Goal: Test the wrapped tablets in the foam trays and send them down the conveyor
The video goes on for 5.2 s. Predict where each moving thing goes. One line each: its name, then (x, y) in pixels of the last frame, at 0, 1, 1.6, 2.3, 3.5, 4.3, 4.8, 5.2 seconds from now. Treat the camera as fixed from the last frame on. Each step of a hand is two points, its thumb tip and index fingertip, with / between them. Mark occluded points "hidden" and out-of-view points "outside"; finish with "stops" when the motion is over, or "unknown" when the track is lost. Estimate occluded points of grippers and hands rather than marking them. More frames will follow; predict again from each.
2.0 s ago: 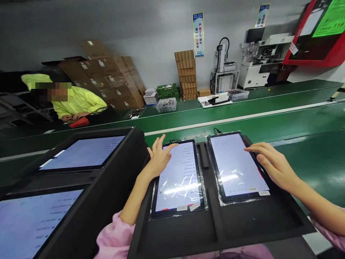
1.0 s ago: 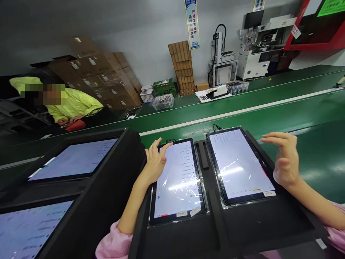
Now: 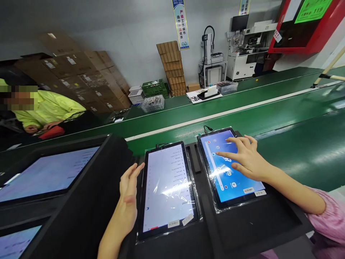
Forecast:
left hand: (123, 201)/(143, 166) (142, 191)/(153, 158) (136, 190)/(154, 149) (137, 197)/(151, 162) (152, 165)/(162, 149) outside/(188, 207) outside/(191, 210) outside/(186, 203)
right hand: (229, 164)/(216, 154) (223, 170)/(212, 154) (236, 163)/(226, 139) (246, 149)/(243, 153) (254, 147)/(254, 159) (259, 145)/(253, 152) (259, 145)/(253, 152) (250, 159)/(230, 154)

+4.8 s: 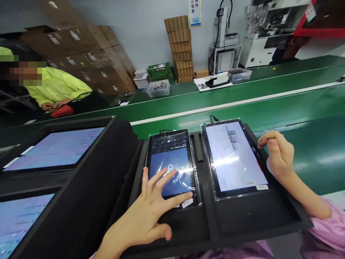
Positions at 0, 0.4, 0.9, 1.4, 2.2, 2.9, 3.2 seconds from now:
left hand: (177, 241)/(190, 195) (171, 238)/(186, 189) (169, 238)/(185, 187) (163, 205)/(166, 165) (160, 181)/(163, 152) unknown
right hand: (270, 139)/(260, 146) (257, 153)/(235, 147) (257, 147)/(247, 157) (239, 169)/(223, 154) (241, 171)/(225, 146) (255, 142)/(237, 133) (235, 125)/(223, 124)

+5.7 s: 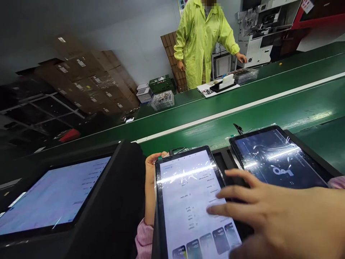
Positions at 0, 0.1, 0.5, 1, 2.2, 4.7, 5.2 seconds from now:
right hand: outside/(220, 238) (219, 188)/(205, 170) (216, 181)/(202, 168) (215, 176)/(200, 161) (251, 126)/(248, 127) (299, 127)/(284, 120) (215, 177)/(204, 165)

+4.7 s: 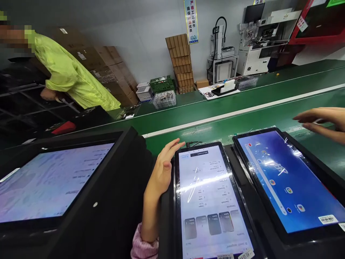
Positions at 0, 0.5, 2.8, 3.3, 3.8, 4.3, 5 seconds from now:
left hand: (165, 164)/(185, 144) (166, 160)/(180, 141) (176, 158)/(184, 151) (171, 150)/(178, 149) (174, 152)/(172, 147) (168, 147)/(179, 148) (171, 148)/(183, 148)
right hand: (299, 127)/(284, 122) (221, 170)/(210, 160) unknown

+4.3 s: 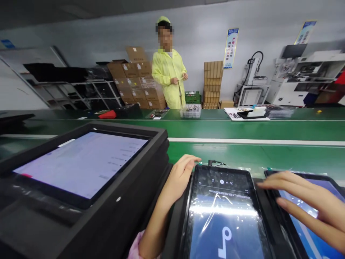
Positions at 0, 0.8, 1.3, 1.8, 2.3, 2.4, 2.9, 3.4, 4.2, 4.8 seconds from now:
black foam tray with two wrapped tablets: (275, 230) (275, 230) (275, 230) (275, 230) (275, 230) (275, 230) outside hidden outside outside
short black USB adapter cable: (217, 163) (217, 163) (217, 164) (233, 157) outside hidden hidden hidden hidden hidden
left hand: (193, 159)/(201, 163) (199, 163)/(207, 165) (203, 167)/(208, 166) (203, 167)/(206, 169) (202, 167)/(204, 168) (206, 172)/(207, 163) (218, 182)/(210, 183) unknown

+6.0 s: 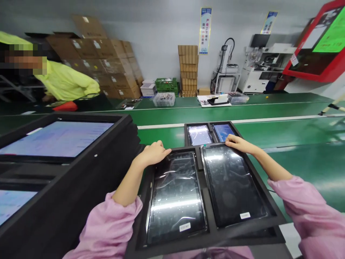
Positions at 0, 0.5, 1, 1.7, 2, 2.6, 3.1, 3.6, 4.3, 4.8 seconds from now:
short black USB adapter cable: hidden (253, 166) (255, 178) (278, 167) (282, 163) (211, 135) (211, 133) (211, 133) (209, 134) (209, 137)
short black USB adapter cable: (289, 188) (289, 188) (289, 188) (284, 195) (283, 144) hidden hidden hidden hidden hidden
left hand: (170, 149)/(164, 159) (172, 145)/(169, 147) (167, 144)/(171, 135) (203, 205)/(216, 168) (243, 199)/(252, 175) (233, 208)/(248, 195) (232, 207)/(247, 197) (231, 205)/(245, 195) (231, 208)/(243, 192) (233, 218)/(243, 195)
right hand: (223, 142)/(227, 146) (239, 141)/(238, 141) (262, 194)/(264, 191) (278, 177)/(276, 179) (270, 148)/(271, 147) (205, 141)/(210, 139) (203, 140)/(209, 138) (203, 141)/(208, 138) (204, 145)/(207, 140) unknown

